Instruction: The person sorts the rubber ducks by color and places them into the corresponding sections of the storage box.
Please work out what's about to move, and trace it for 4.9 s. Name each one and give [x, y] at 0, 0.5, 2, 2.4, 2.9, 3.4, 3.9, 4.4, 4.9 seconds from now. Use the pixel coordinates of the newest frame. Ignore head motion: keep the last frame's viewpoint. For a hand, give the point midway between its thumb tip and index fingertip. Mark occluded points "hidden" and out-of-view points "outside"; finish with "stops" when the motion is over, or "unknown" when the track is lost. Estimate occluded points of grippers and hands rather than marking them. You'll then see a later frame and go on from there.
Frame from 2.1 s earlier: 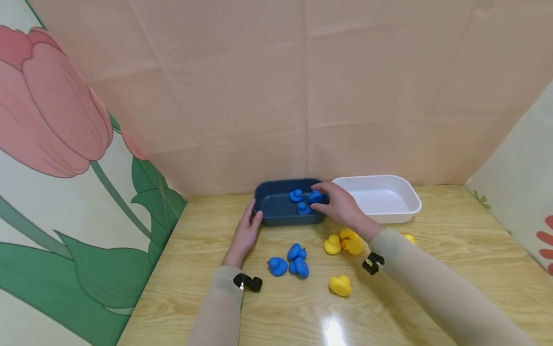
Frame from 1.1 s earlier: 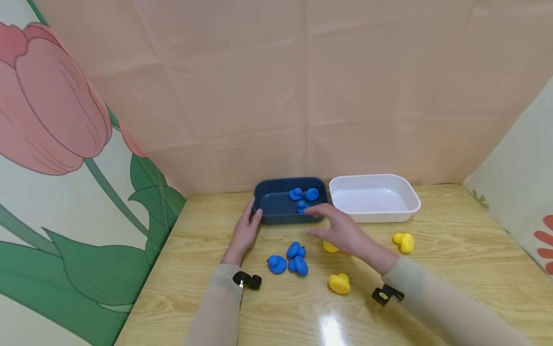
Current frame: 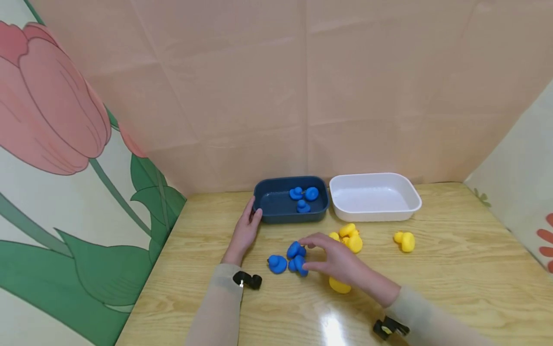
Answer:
blue rubber duck: [298, 265] [298, 265] [300, 265] [300, 264] [304, 253] [310, 230] [316, 214] [319, 202] [322, 194]
right hand: [311, 254] [310, 261] [310, 266] [311, 265] [314, 254] [322, 233] [328, 216] [329, 204] [331, 195]

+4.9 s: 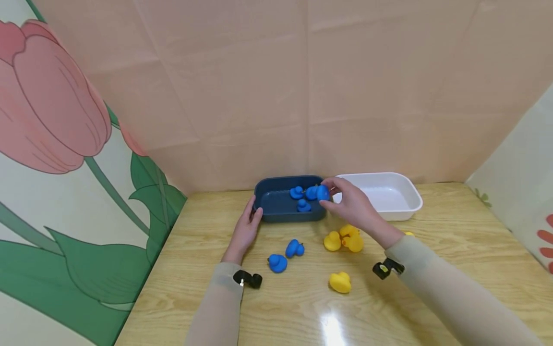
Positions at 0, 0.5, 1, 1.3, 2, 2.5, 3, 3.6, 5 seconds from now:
blue rubber duck: [322, 193] [320, 190] [319, 190] [319, 191] [318, 193] [317, 204] stops
right hand: [331, 194] [330, 191] [327, 191] [327, 193] [327, 194] [328, 192] [325, 194] [317, 205] [297, 240]

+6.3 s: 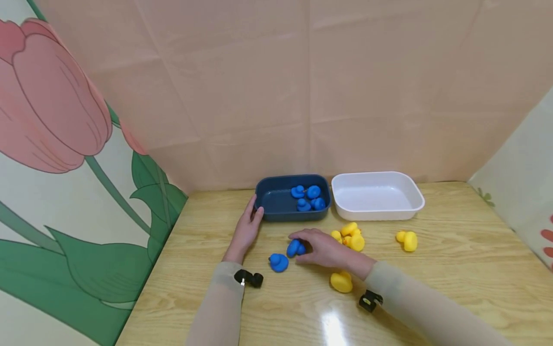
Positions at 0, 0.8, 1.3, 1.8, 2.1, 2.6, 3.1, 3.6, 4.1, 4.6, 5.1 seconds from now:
blue rubber duck: [296, 248] [295, 249] [294, 246] [296, 227] [296, 218] [297, 205] [296, 201] [295, 199] [295, 199] [286, 204] [286, 204]
right hand: [302, 248] [302, 249] [302, 245] [304, 227] [305, 218] [305, 205] [304, 200] [304, 198] [303, 198] [306, 198] [305, 203]

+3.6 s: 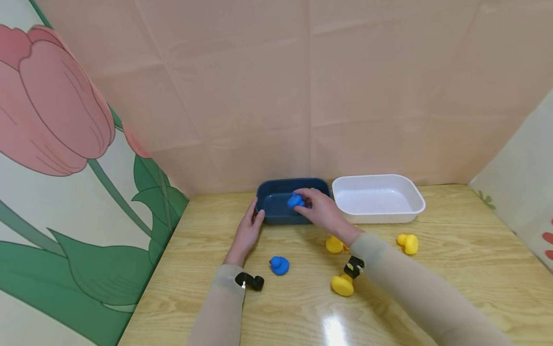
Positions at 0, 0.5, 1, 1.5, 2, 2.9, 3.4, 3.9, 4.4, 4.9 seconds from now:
right hand: [304, 201] [304, 201] [307, 201] [306, 206] [302, 218] [289, 241] [286, 252] [286, 255] stops

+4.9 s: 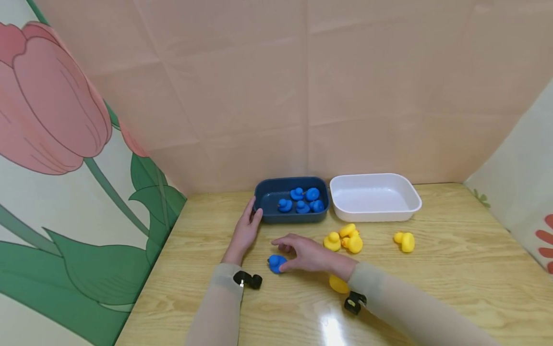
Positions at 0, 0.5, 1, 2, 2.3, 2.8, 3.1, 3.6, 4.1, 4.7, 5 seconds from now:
blue rubber duck: [277, 263] [277, 263] [277, 264] [282, 245] [287, 227] [295, 206] [295, 200] [291, 199] [292, 200] [288, 208] [288, 208]
right hand: [285, 256] [285, 260] [286, 266] [290, 247] [296, 229] [304, 209] [303, 204] stops

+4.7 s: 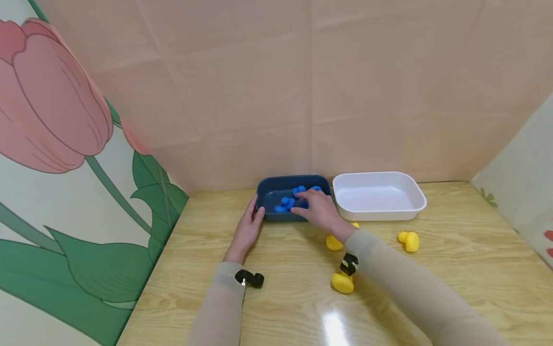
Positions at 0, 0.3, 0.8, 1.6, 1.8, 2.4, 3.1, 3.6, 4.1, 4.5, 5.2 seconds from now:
right hand: [304, 202] [305, 203] [309, 201] [323, 197] [326, 196] [341, 198] [365, 200] [379, 201] [394, 200] [410, 198] [436, 194]

